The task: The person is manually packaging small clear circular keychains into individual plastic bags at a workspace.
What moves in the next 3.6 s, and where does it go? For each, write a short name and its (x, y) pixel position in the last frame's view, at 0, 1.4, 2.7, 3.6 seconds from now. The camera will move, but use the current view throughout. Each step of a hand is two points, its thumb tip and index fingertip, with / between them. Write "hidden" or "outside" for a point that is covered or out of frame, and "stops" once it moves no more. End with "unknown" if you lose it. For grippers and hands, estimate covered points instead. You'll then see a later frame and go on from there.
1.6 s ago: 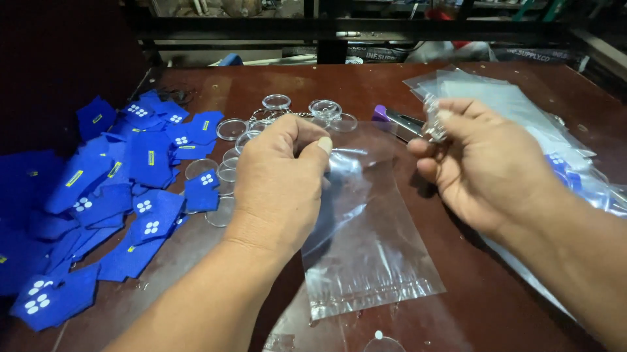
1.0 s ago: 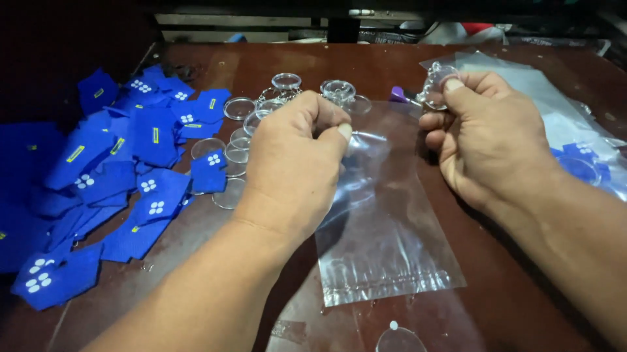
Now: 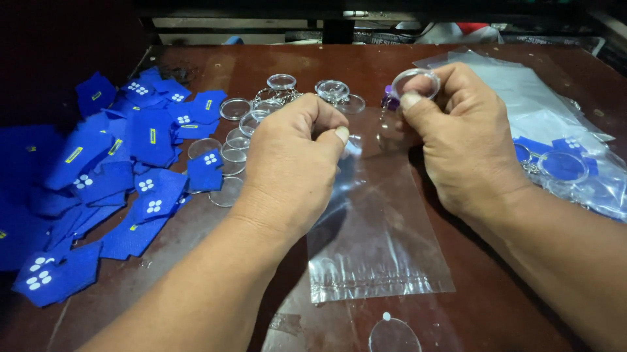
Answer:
clear round keychain with metal ring: (412, 90) (392, 110) (398, 106) (403, 111)
right hand: (406, 94)/(410, 95) (390, 99)/(386, 102) (393, 102)/(386, 100) (405, 106)/(406, 95)

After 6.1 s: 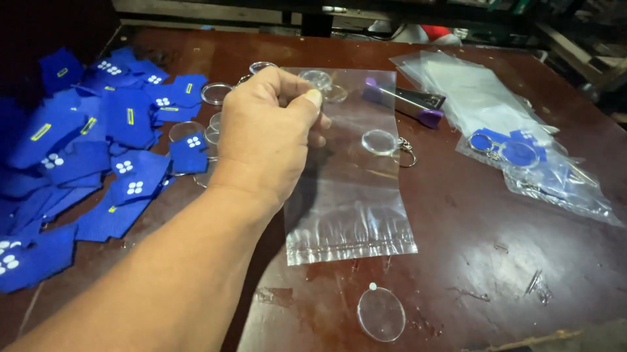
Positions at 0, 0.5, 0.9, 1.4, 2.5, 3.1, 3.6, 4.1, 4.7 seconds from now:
clear plastic bag: (348, 164) (346, 165) (347, 166) (350, 171) (349, 178) (349, 177) (349, 174) (349, 174) (370, 150)
clear round keychain with metal ring: (383, 144) (384, 140) (404, 135) (416, 39) (388, 47) (396, 56) (373, 63) stops
left hand: (312, 95)/(317, 104) (309, 95)/(312, 100) (313, 98)/(318, 106) (322, 105)/(324, 111) (323, 106)/(326, 113) (323, 103)/(324, 113) (324, 100)/(323, 115) (324, 100)/(324, 112) (327, 103)/(323, 121)
right hand: (579, 208)/(556, 184) (382, 127)/(387, 125) (390, 141)/(404, 136) (416, 44)/(419, 33) (389, 51)/(388, 29) (383, 51)/(393, 43) (366, 47)/(369, 42) (364, 62)/(365, 54) (365, 57)/(361, 51)

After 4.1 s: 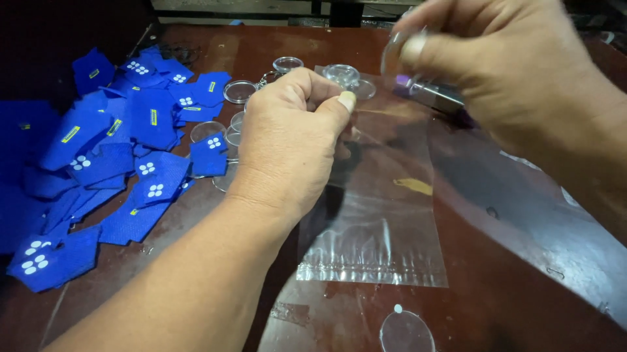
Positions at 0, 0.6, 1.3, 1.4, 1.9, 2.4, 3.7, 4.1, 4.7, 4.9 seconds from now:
clear plastic bag: (374, 177) (399, 151) (389, 167) (388, 166) (376, 164) (373, 177) (368, 166) (375, 155) (364, 188) (372, 186)
clear round keychain with metal ring: (405, 55) (404, 56) (407, 79) (406, 77) (398, 92) (395, 133) (429, 154) (446, 153) (486, 90) (481, 40)
left hand: (349, 96)/(349, 109) (352, 99)/(347, 119) (352, 102)/(350, 115) (353, 106)/(351, 114) (342, 96)/(347, 101) (337, 98)/(341, 100) (332, 90)/(342, 97) (331, 73)/(349, 98) (340, 100)/(350, 101) (337, 98)/(345, 105)
right hand: (396, 52)/(397, 43) (397, 46)/(393, 39) (396, 66)/(396, 62) (398, 63)/(395, 59) (384, 80)/(379, 67) (404, 83)/(397, 67) (433, 159)/(429, 132) (437, 167)/(458, 147) (471, 84)/(503, 76) (462, 36)/(468, 41)

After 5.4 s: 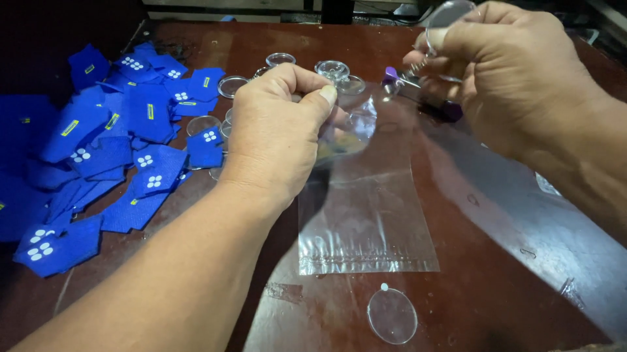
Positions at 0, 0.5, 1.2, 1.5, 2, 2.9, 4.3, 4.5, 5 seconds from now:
clear round keychain with metal ring: (446, 31) (401, 32) (396, 59) (380, 59) (384, 45) (373, 71) (371, 97) (373, 137) (377, 161)
right hand: (423, 44)/(460, 35) (394, 47)/(382, 41) (389, 47)/(389, 74) (376, 49)/(371, 73) (384, 40)/(374, 61) (379, 72)/(370, 89) (367, 89)/(364, 99) (375, 78)/(373, 92) (401, 186)/(384, 163)

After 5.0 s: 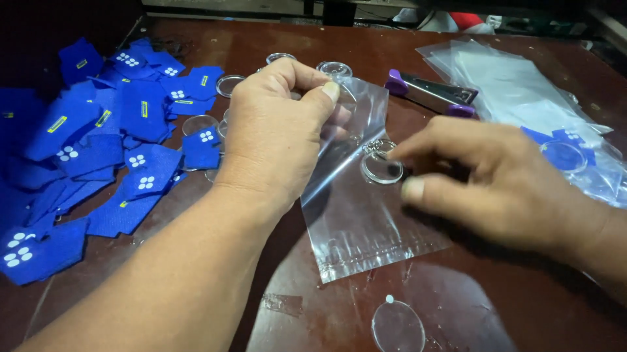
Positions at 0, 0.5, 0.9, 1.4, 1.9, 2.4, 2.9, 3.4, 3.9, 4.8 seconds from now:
clear round keychain with metal ring: (382, 164) (392, 170) (404, 158) (462, 119) (425, 161) (421, 160) (426, 162) (431, 157) (462, 121) (386, 86)
left hand: (333, 89)/(335, 98) (333, 87)/(334, 98) (332, 88)/(333, 99) (332, 87)/(333, 94) (331, 87)/(332, 92) (331, 88)/(333, 95) (331, 88)/(333, 92) (331, 88)/(334, 92) (333, 90)/(334, 94) (345, 115)/(346, 102)
right hand: (407, 191)/(389, 166) (399, 194)/(384, 151) (413, 158)/(402, 163) (476, 119)/(476, 92) (462, 117)/(471, 113) (420, 166)/(408, 130) (421, 164)/(417, 138) (422, 167)/(428, 144) (460, 112)/(473, 114) (381, 83)/(380, 66)

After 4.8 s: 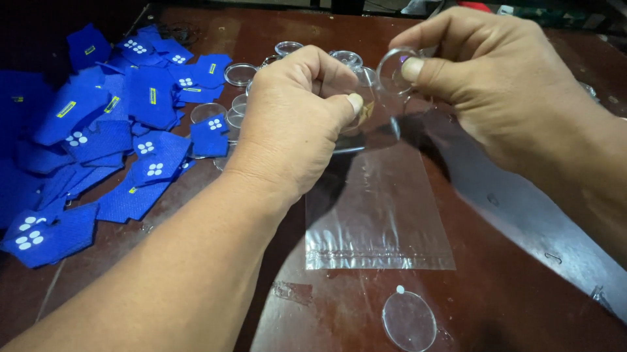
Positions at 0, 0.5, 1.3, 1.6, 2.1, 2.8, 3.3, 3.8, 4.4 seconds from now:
clear plastic bag: (370, 171) (368, 172) (392, 169) (399, 167) (381, 182) (374, 186) (372, 187) (385, 177) (384, 181)
clear round keychain with metal ring: (400, 72) (395, 84) (398, 79) (414, 45) (400, 92) (404, 79) (418, 126) (433, 140) (431, 171)
left hand: (357, 102)/(357, 89) (355, 97)/(357, 91) (353, 85)/(353, 95) (355, 98)/(354, 100) (355, 92)/(357, 97) (359, 91)/(357, 99) (355, 89)/(353, 96) (352, 82)/(354, 91) (360, 88)/(358, 99)
right hand: (394, 69)/(394, 52) (387, 75)/(379, 64) (394, 71)/(389, 54) (416, 39)/(417, 22) (395, 79)/(389, 67) (392, 70)/(392, 57) (399, 120)/(378, 117) (449, 54)/(404, 92) (421, 99)/(425, 120)

